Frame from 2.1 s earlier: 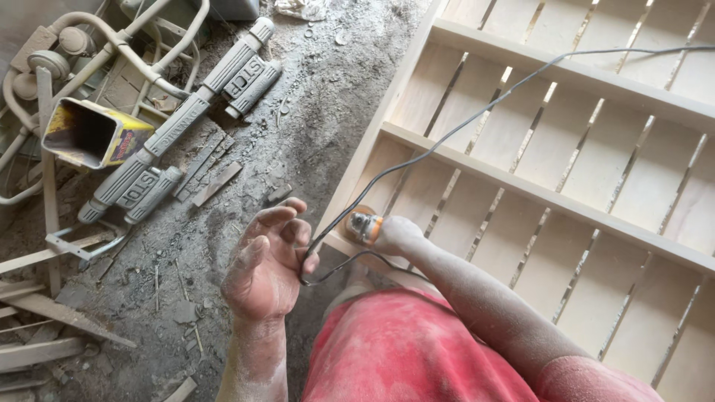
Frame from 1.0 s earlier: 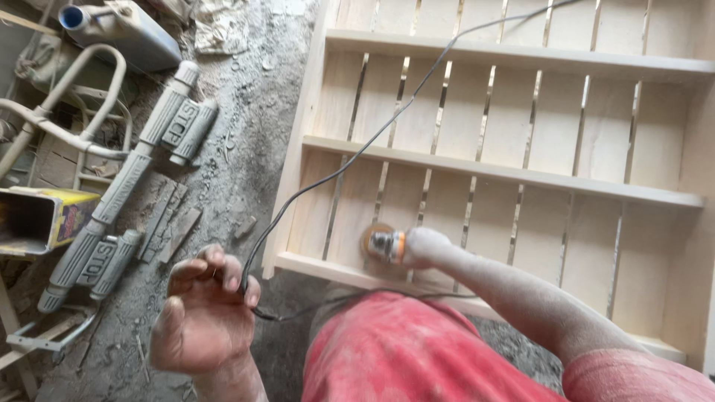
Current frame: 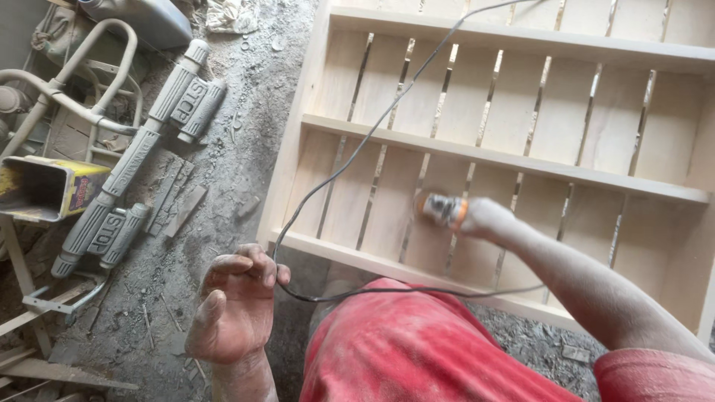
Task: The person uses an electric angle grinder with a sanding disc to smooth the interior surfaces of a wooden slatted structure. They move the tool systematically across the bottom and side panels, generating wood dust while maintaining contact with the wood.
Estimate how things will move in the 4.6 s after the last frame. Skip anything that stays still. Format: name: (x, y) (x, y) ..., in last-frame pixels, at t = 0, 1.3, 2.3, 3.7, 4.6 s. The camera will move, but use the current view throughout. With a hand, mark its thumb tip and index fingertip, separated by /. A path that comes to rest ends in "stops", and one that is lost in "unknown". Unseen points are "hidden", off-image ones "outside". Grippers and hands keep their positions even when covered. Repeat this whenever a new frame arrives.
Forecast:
orange and black angle grinder: (456, 213) (302, 280) (250, 13) outside outside
black power cord: (324, 184) (230, 179) outside outside outside
left hand: (213, 303)/(244, 270) (112, 208)/(125, 203) outside outside outside
right hand: (449, 227)/(462, 223) (312, 266)/(324, 251) outside/(276, 1) outside outside

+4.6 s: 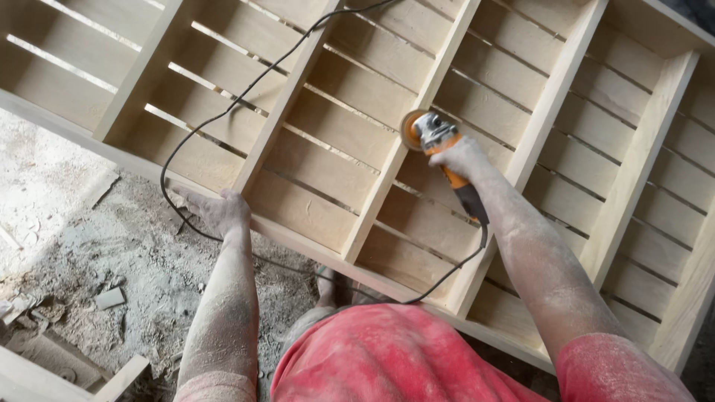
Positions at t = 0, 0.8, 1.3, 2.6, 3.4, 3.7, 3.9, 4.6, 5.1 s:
orange and black angle grinder: (447, 160) (379, 261) (407, 228) (479, 82) (457, 176) (567, 156) (468, 159) (485, 62) (453, 116)
black power cord: (168, 168) (168, 168) (168, 168) (168, 168) (186, 156) (191, 159) (217, 142) (329, 3) (188, 29)
left hand: (222, 193)/(167, 187) (219, 196)/(164, 191) (219, 193)/(166, 189) (222, 191)/(172, 189) (391, 286)/(398, 277) (312, 257)/(288, 259) (340, 261)/(325, 244) outside/(313, 7) outside
right hand: (433, 163)/(445, 156) (374, 282)/(384, 261) (394, 238)/(407, 229) (463, 77)/(469, 71) (461, 159)/(454, 142) (552, 150)/(553, 129) (464, 184)/(471, 174) (471, 56)/(480, 57) (454, 134)/(458, 121)

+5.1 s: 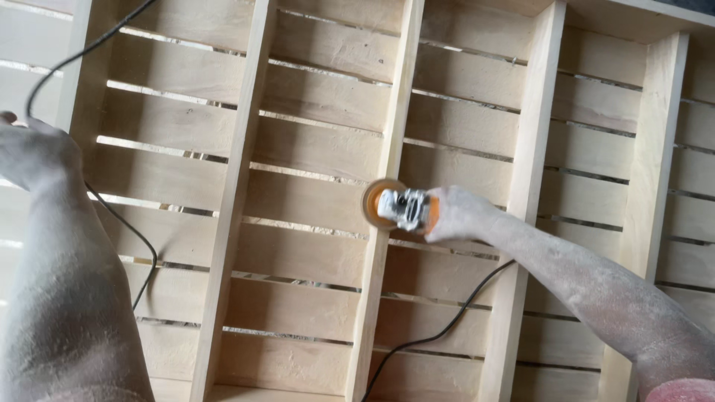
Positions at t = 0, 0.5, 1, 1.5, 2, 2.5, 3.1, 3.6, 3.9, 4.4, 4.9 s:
orange and black angle grinder: (425, 212) (459, 88) (480, 21) (449, 96) (489, 21) (445, 103) (478, 32) (454, 101) (414, 219) outside outside
black power cord: (92, 192) (159, 255) (159, 255) (159, 255) (159, 255) (159, 255) (159, 255) (159, 255) (159, 255) (158, 312) (108, 296)
left hand: (35, 119)/(14, 118) (264, 186)/(218, 159) (266, 186)/(219, 158) (269, 190)/(221, 162) (269, 188)/(220, 160) (268, 188)/(221, 158) (270, 189)/(222, 160) (269, 190)/(220, 161) (265, 191)/(221, 162) outside outside/(69, 401)
right hand: (431, 236)/(432, 214) (449, 109)/(463, 93) (456, 30)/(468, 16) (447, 118)/(451, 99) (452, 27)/(467, 14) (444, 129)/(453, 113) (456, 44)/(467, 27) (444, 126)/(451, 106) (424, 246)/(424, 226) outside/(682, 371) (516, 396)/(522, 378)

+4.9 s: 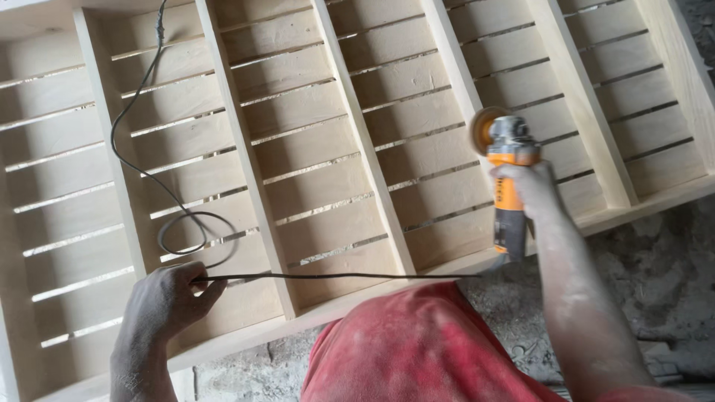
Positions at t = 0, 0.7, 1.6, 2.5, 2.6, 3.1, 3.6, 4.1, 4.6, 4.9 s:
orange and black angle grinder: (509, 181) (460, 159) (430, 163) (446, 112) (435, 115) (438, 124) (456, 115) (464, 153) (443, 159) (464, 142)
black power cord: (195, 251) (175, 204) stops
left hand: (219, 285)/(203, 293) (273, 159)/(232, 144) (271, 163)/(233, 140) stops
right hand: (496, 172)/(497, 162) (448, 158)/(461, 152) (416, 164)/(432, 157) (429, 104)/(435, 104) (419, 111)/(426, 109) (424, 123)/(432, 122) (441, 110)/(446, 108) (450, 146)/(454, 145) (429, 156)/(438, 155) (448, 136)/(453, 134)

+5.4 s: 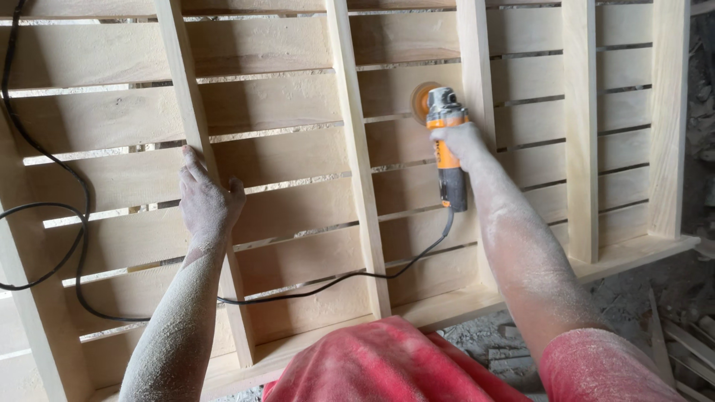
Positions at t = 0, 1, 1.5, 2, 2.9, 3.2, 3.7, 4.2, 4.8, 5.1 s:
orange and black angle grinder: (448, 146) (404, 173) (435, 159) (416, 170) (465, 153) (446, 187) (461, 152) (465, 181) (403, 219) (395, 206)
right hand: (432, 137)/(435, 134) (385, 166)/(393, 161) (419, 145)/(424, 141) (397, 163)/(404, 159) (450, 143)/(452, 140) (432, 182)/(438, 175) (446, 145)/(448, 141) (451, 172)/(454, 167) (386, 201)/(393, 198) (378, 196)/(384, 192)

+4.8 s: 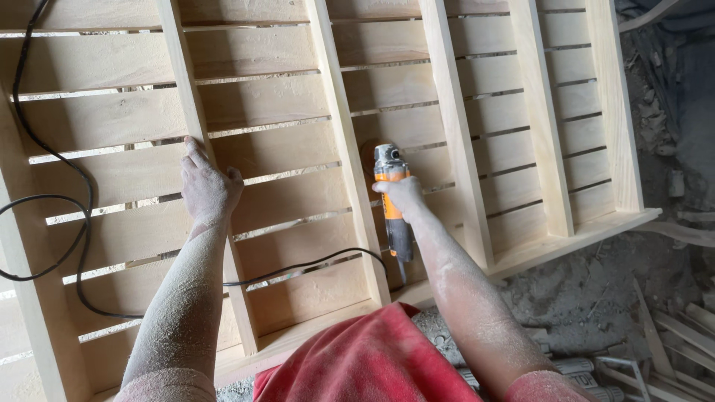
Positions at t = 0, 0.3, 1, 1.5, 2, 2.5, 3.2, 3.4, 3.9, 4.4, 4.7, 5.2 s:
orange and black angle grinder: (393, 201) (384, 188) (389, 182) (427, 163) (398, 149) (430, 137) (417, 83) (391, 86) (377, 99) (424, 86) (432, 96) (425, 110)
right hand: (376, 185)/(382, 183) (368, 180)/(373, 177) (373, 173)/(379, 169) (413, 155)/(415, 150) (380, 141)/(386, 137) (416, 127)/(418, 124) (401, 75)/(405, 71) (373, 80)/(380, 74) (360, 93)/(366, 87) (408, 78)/(410, 74) (419, 87)/(422, 85) (408, 102)/(410, 99)

